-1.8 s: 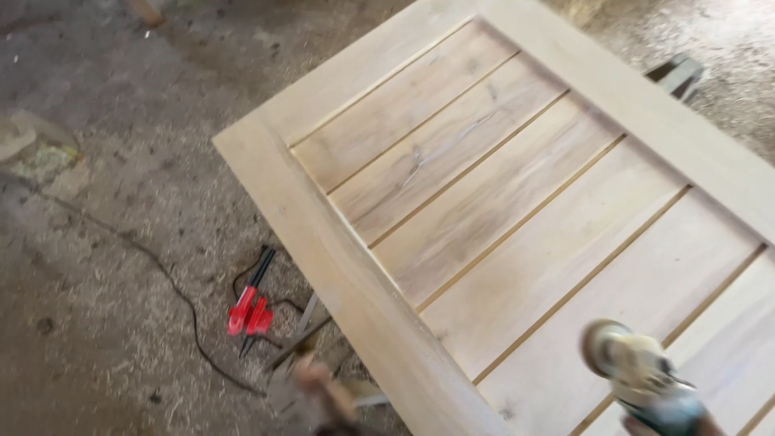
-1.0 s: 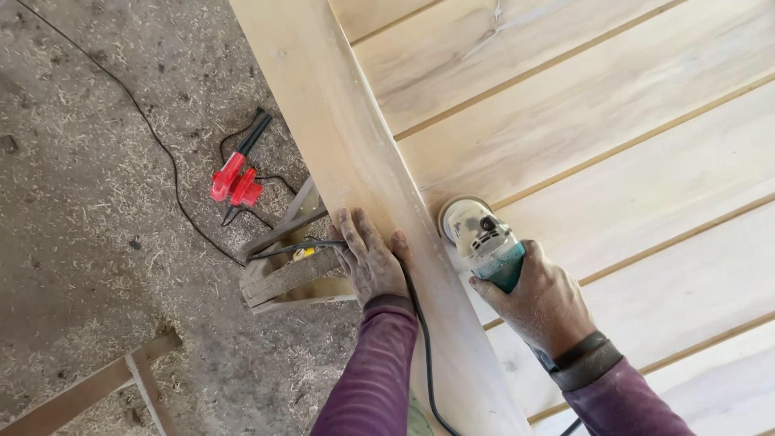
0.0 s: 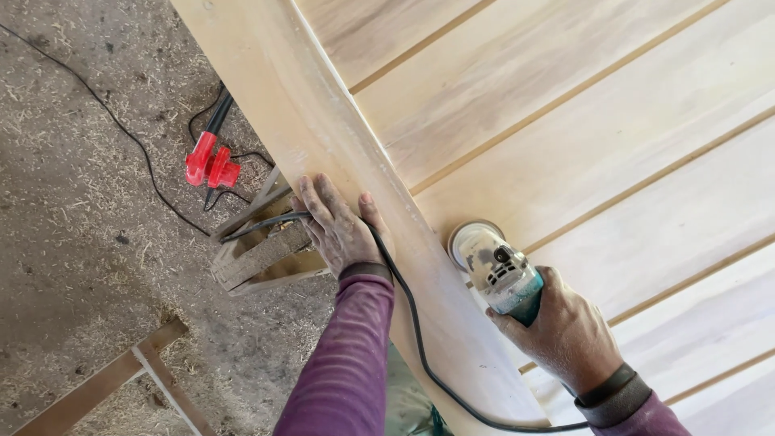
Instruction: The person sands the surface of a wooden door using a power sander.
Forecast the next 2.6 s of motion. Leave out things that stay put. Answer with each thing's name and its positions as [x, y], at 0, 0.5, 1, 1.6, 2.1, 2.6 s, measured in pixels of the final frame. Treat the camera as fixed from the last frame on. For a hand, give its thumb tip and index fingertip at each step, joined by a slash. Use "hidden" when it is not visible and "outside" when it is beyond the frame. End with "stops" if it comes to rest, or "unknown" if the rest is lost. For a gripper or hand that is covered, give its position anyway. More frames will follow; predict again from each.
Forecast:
teal and silver corded power sander: [510, 283] [552, 299] [686, 217] [504, 253] [637, 221] [489, 233]
left hand: [366, 193]/[316, 175] [366, 195]/[318, 179] [367, 208]/[320, 196] [364, 207]/[317, 187] [363, 209]/[316, 189] [361, 211]/[315, 194]
right hand: [489, 311]/[527, 274] [532, 326]/[570, 290] [656, 226]/[696, 213] [496, 285]/[524, 248] [610, 240]/[641, 213] [482, 262]/[508, 234]

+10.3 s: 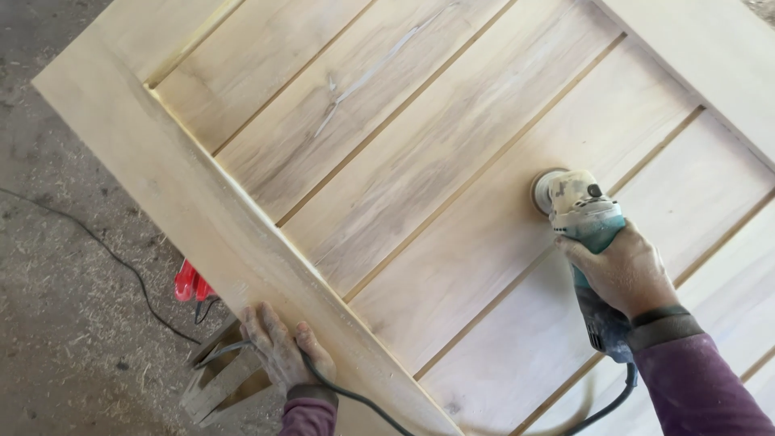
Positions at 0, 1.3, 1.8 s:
teal and silver corded power sander: [589, 231] [443, 319] [476, 409]
left hand: [305, 321]/[263, 303] [300, 306]/[263, 289] [293, 324]/[261, 296]
right hand: [560, 246]/[586, 234] [432, 346]/[463, 313] outside/[495, 410]

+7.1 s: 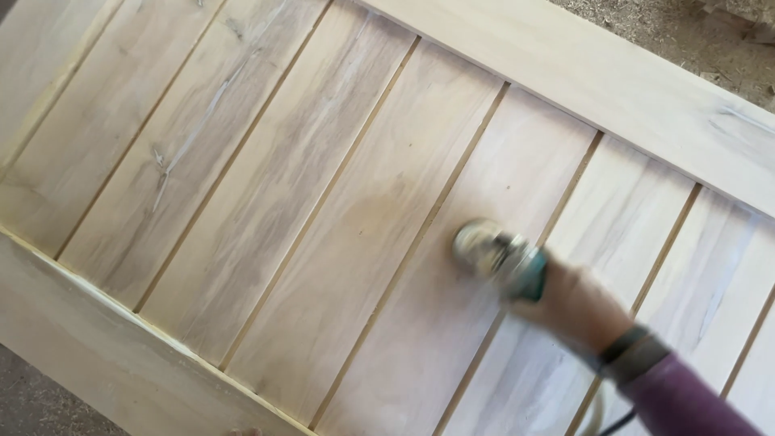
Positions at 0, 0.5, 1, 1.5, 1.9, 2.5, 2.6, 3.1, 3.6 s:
teal and silver corded power sander: [515, 269] [540, 152] [478, 269] [376, 435] [478, 292] outside [379, 433] [467, 288] outside
right hand: [504, 304]/[519, 263] [519, 173]/[540, 168] [471, 295]/[485, 263] outside/[404, 412] [456, 331]/[469, 299] outside/[382, 434] outside/[396, 420] [450, 321]/[470, 290] outside/[391, 427]

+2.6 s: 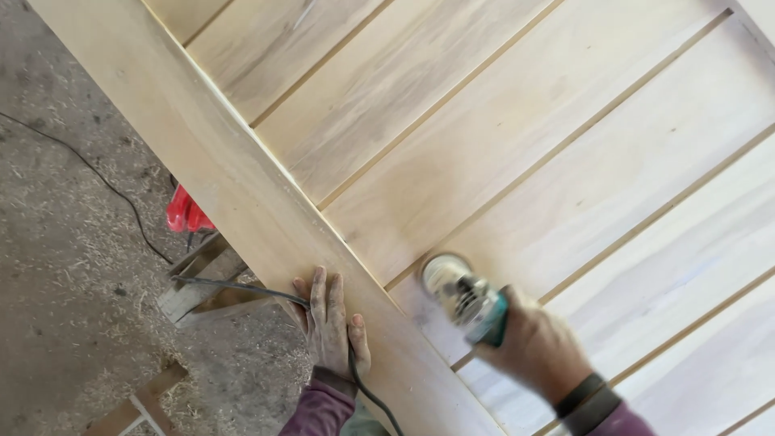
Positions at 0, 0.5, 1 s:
teal and silver corded power sander: [477, 309] [616, 216] [469, 314]
right hand: [475, 341]/[496, 305] [584, 240]/[614, 221] [455, 333]/[492, 308]

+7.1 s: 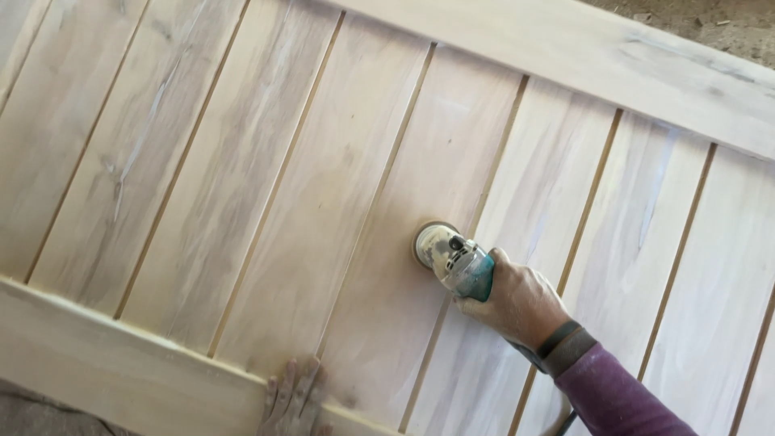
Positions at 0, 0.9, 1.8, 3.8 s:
teal and silver corded power sander: [467, 270] [349, 381] [466, 385] [483, 355]
left hand: outside/[312, 399] [297, 421]/[242, 395] [301, 420]/[248, 390] unknown
right hand: [463, 301]/[489, 275] [354, 414]/[370, 366] [464, 420]/[480, 378] [472, 385]/[489, 342]

